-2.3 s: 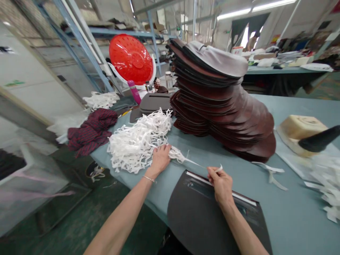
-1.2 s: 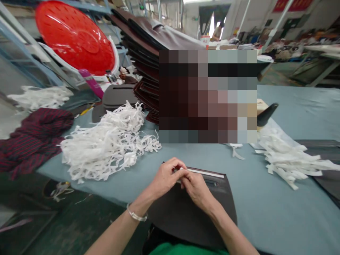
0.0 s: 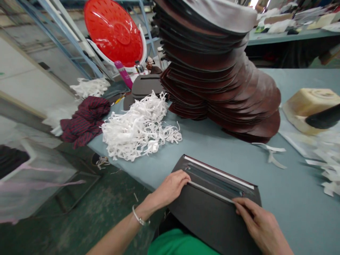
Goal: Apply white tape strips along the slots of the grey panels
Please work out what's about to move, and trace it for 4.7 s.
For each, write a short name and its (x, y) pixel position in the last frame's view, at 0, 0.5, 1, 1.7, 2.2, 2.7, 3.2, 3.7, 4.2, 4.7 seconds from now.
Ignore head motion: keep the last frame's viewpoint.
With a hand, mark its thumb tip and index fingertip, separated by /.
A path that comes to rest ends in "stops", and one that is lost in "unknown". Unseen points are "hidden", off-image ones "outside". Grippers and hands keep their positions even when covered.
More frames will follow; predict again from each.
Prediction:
grey slotted panel: (210, 207) (210, 207) (210, 207) (210, 207) (210, 207) (210, 207) (210, 207) (210, 207) (202, 192) (201, 194)
long thin white tape strip: (211, 193) (214, 184) (215, 184) (224, 185) (216, 182) (200, 177) (200, 177) (200, 177) (202, 173) (212, 182)
left hand: (189, 179)/(191, 184) (186, 169)/(185, 172) (184, 169)/(184, 172) (182, 184)/(198, 176) (189, 175)/(196, 170) (185, 168)/(190, 163) (184, 168)/(189, 164) (184, 164)/(178, 154) (182, 160)/(180, 148) (182, 165)/(183, 158)
right hand: (236, 204)/(233, 204) (245, 201)/(245, 204) (246, 201)/(248, 206) (253, 203)/(251, 209) (235, 188)/(234, 186) (186, 154)/(186, 156) (191, 153)/(193, 153) (203, 177)/(200, 177) (206, 178)/(209, 179) (191, 165)/(188, 162)

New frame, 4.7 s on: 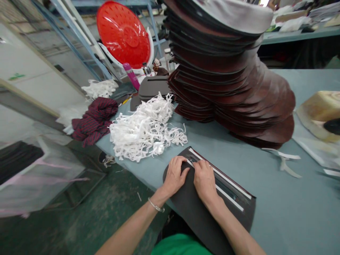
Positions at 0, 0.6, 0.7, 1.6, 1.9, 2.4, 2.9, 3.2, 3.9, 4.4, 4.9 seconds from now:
grey slotted panel: (207, 200) (205, 202) (205, 202) (209, 203) (219, 181) (213, 182) (213, 182) (212, 180) (212, 174) stops
long thin white tape strip: (219, 189) (209, 183) (209, 183) (216, 188) (219, 193) (206, 192) (206, 192) (213, 192) (208, 181) stops
long thin white tape strip: hidden hidden hidden hidden hidden (184, 130) (208, 142) (254, 155) (217, 191) (208, 190) (208, 189)
left hand: (187, 168)/(188, 161) (187, 173)/(195, 166) (187, 173)/(195, 166) (202, 197)/(201, 168) (207, 173)/(215, 170) (177, 145)/(183, 137) (168, 139)/(173, 135) (180, 160)/(183, 153) (200, 187)/(202, 192) (183, 180)/(187, 180) (179, 180)/(180, 182)
right hand: (197, 169)/(193, 166) (222, 200)/(215, 189) (232, 212)/(224, 198) (238, 222)/(230, 212) (208, 222)/(200, 213) (192, 139)/(186, 134) (230, 146)/(225, 147) (246, 166)/(243, 165) (239, 195)/(236, 198) (234, 200)/(233, 202) (235, 201)/(236, 202)

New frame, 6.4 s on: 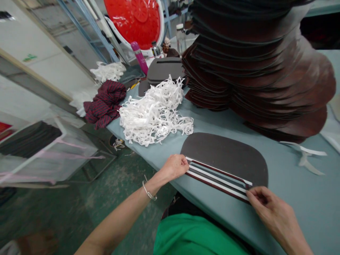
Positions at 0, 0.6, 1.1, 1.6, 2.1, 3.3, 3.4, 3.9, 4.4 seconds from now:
grey slotted panel: (224, 164) (224, 164) (224, 164) (224, 164) (225, 161) (220, 159) stops
long thin white tape strip: (218, 170) (218, 170) (218, 170) (218, 170) (219, 161) (211, 159) stops
long thin white tape strip: (217, 178) (217, 178) (218, 179) (219, 177) (213, 167) stops
left hand: (185, 166)/(187, 168) (186, 166)/(186, 168) (189, 167)/(192, 167) (196, 185)/(202, 173) (202, 171)/(204, 161) (192, 165)/(195, 159) stops
right hand: (249, 193)/(251, 197) (249, 193)/(251, 197) (252, 193)/(252, 198) (253, 194)/(253, 197) (229, 180)/(220, 172) (231, 172)/(232, 176) (230, 173)/(231, 175) (233, 172)/(233, 176) (207, 162)/(202, 162)

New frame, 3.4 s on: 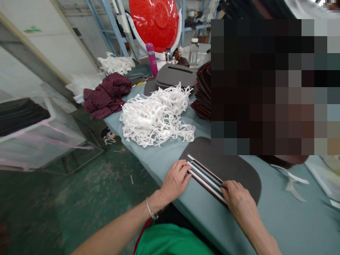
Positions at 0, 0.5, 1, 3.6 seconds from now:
right hand: (224, 188)/(224, 190) (227, 187)/(226, 192) (204, 173)/(199, 173) unknown

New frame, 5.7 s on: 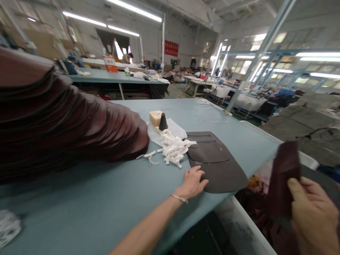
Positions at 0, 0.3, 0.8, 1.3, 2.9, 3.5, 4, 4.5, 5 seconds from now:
grey slotted panel: (292, 188) (161, 225) outside outside (122, 237) (129, 247) stops
medium white tape strip: hidden (144, 156) (144, 156) (144, 156) (144, 156) (145, 157) (132, 178) (93, 204) (97, 217)
short white tape strip: hidden hidden hidden hidden hidden (149, 154) (126, 174) (126, 178) (126, 183)
left hand: (207, 182)/(205, 175) (117, 195)/(137, 197) outside/(64, 248) outside unknown
right hand: (267, 181)/(269, 177) (130, 230)/(127, 231) (146, 205)/(153, 198) (140, 225)/(134, 218) (155, 192)/(153, 187) (151, 164)/(148, 159) (145, 171)/(144, 174) (148, 168)/(146, 159) (132, 186)/(128, 181)

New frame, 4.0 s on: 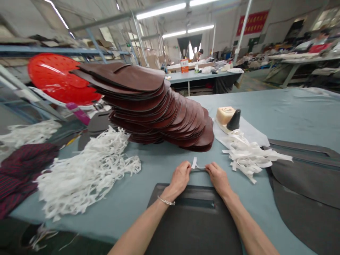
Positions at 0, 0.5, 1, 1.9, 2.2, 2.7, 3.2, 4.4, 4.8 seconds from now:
medium white tape strip: (197, 169) (173, 175) (174, 186) (169, 200) (173, 191) stops
short white tape strip: (194, 163) (195, 167) (197, 172) (197, 172) (197, 172) (197, 172) (197, 172) (198, 172) (185, 190)
left hand: (187, 167)/(189, 169) (165, 175)/(168, 177) (164, 187)/(167, 189) (161, 199)/(163, 197) (160, 189)/(163, 191) (159, 188)/(160, 190) (160, 188)/(161, 191) (172, 205)/(176, 191) (175, 204)/(179, 192)
right hand: (210, 168)/(208, 169) (215, 166)/(214, 157) (200, 176)/(196, 170) (178, 198)/(179, 198) (184, 190)/(185, 197) (187, 189)/(187, 194) (188, 190)/(187, 194) (203, 174)/(207, 176) (194, 190)/(197, 198)

